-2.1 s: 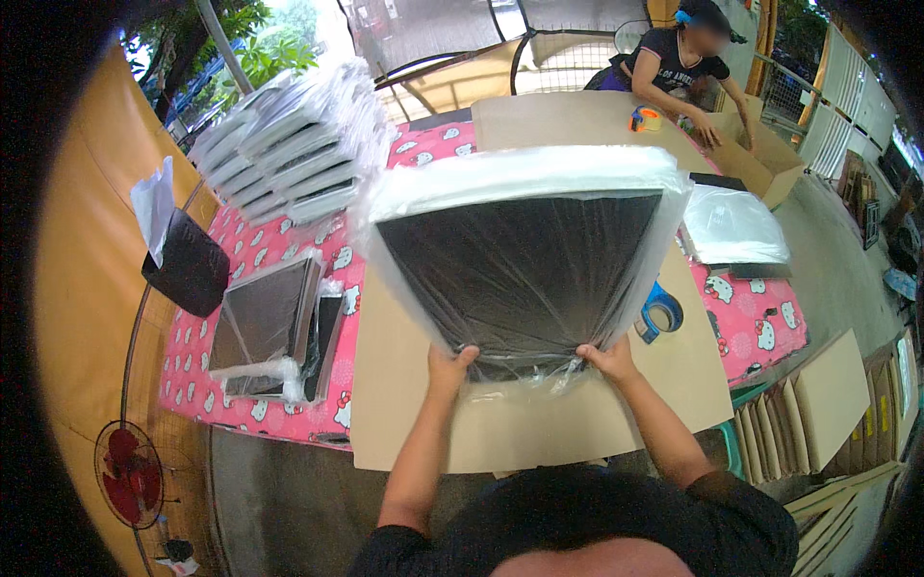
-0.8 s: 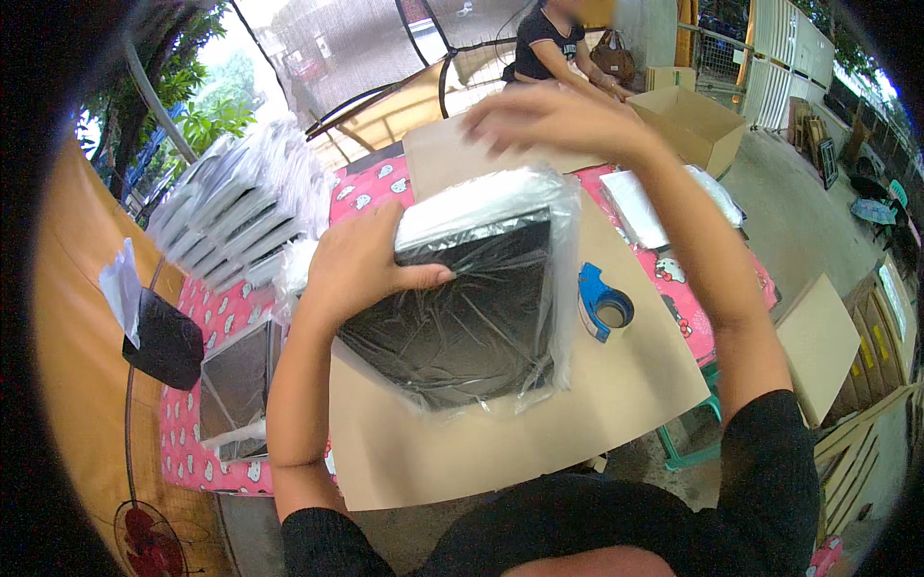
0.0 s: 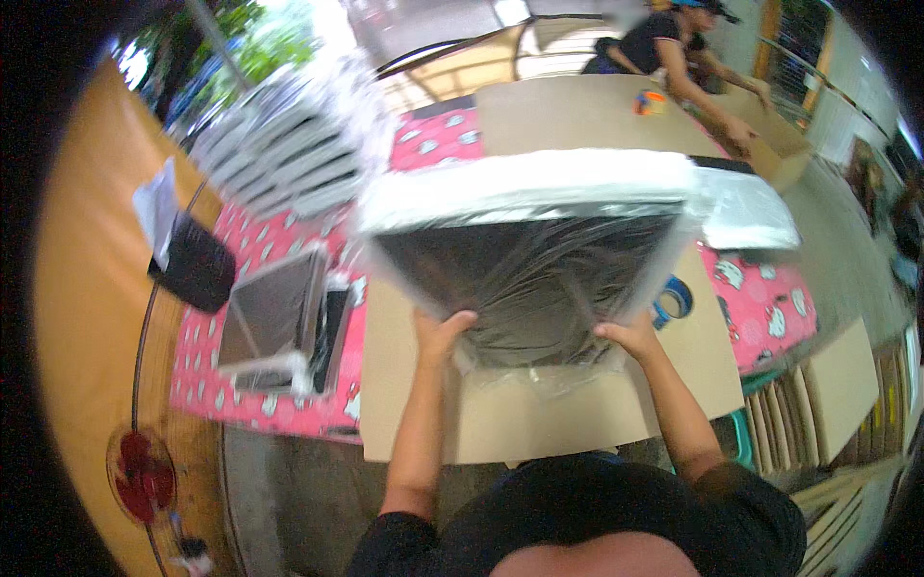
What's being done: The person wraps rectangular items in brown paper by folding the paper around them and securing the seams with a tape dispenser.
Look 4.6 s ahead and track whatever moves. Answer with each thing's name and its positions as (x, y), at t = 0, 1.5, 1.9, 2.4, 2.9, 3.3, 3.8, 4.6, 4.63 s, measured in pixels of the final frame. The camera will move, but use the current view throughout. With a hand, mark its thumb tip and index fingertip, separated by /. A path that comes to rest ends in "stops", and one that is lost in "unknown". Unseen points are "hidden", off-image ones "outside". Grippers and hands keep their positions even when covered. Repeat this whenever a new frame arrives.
black rectangular panel in clear plastic: (531, 263) (578, 310) (578, 310) (578, 310) hidden hidden hidden hidden hidden
brown wrapping paper sheet: (546, 397) (554, 325) (544, 323) (555, 306) (562, 307) (549, 309) (528, 323) stops
blue tape dispenser: (671, 301) (757, 303) (769, 307) stops
left hand: (470, 314)/(431, 278) (372, 436)/(353, 429) (355, 432)/(350, 432) (571, 433)/(570, 421) (592, 463)/(603, 449) (468, 284)/(458, 270) (500, 330)/(477, 312) (526, 335)/(513, 302) (527, 334)/(514, 301)
right hand: (591, 331)/(606, 284) (737, 325)/(751, 317) (729, 333)/(750, 326) (741, 326)/(747, 323) (527, 387)/(537, 376) (613, 244)/(623, 240) (538, 292)/(547, 250) (518, 341)/(531, 337) (518, 341)/(531, 337)

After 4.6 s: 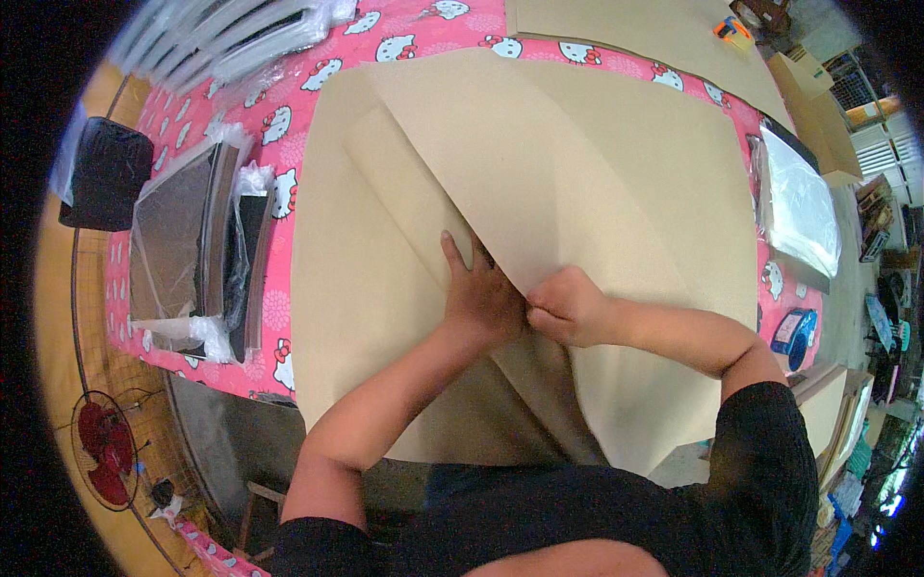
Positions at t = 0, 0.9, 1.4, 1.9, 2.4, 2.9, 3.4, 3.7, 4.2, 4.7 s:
brown wrapping paper sheet: (527, 252) (566, 276) (539, 272) (540, 282) (551, 271) (556, 261) (543, 260) (472, 221) (441, 204) (434, 200)
blue tape dispenser: (793, 336) (804, 341) (743, 260) (461, 243) (606, 373) (773, 297) (749, 278) stops
left hand: (534, 289)/(522, 234) (457, 179)/(441, 150) (461, 181)/(458, 157) (468, 173)/(467, 149) (473, 172)/(472, 152) (493, 244)/(491, 204) (493, 319)/(455, 294) (389, 223)/(366, 202) (440, 247)/(415, 190) (421, 303)/(431, 245)
right hand: (528, 315)/(545, 309) (759, 296)/(791, 299) (706, 288)/(753, 237) (469, 285)/(493, 210) (594, 365)/(607, 366) (747, 325)/(780, 286) (646, 251)/(650, 246) (554, 203)/(569, 186) (567, 302)/(596, 260) (410, 377)/(415, 352)

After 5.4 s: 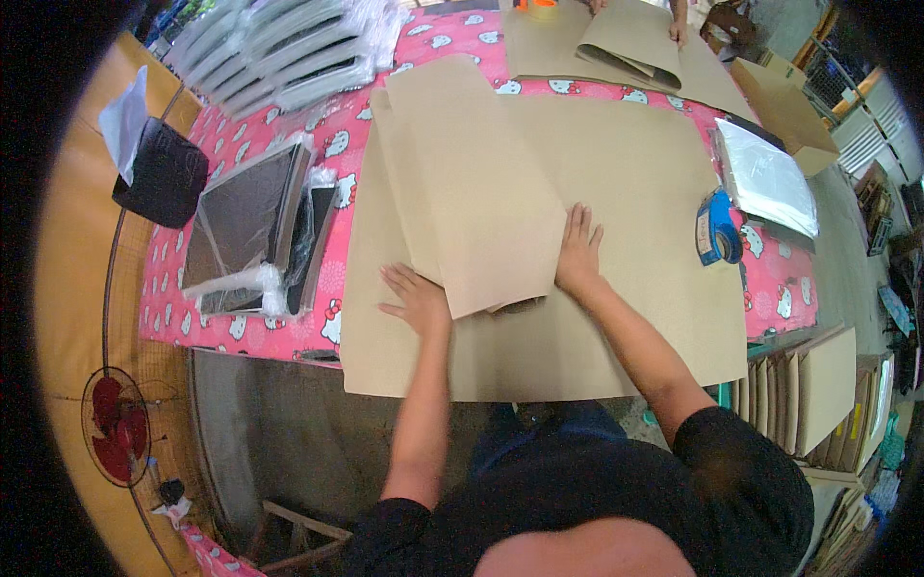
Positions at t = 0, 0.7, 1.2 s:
brown wrapping paper sheet: (469, 188) (467, 200) (486, 198)
left hand: (437, 284)/(402, 265) (418, 256)/(418, 271) (457, 261)/(458, 261)
right hand: (545, 254)/(570, 213) (532, 275)/(535, 295) (471, 242)/(471, 197)

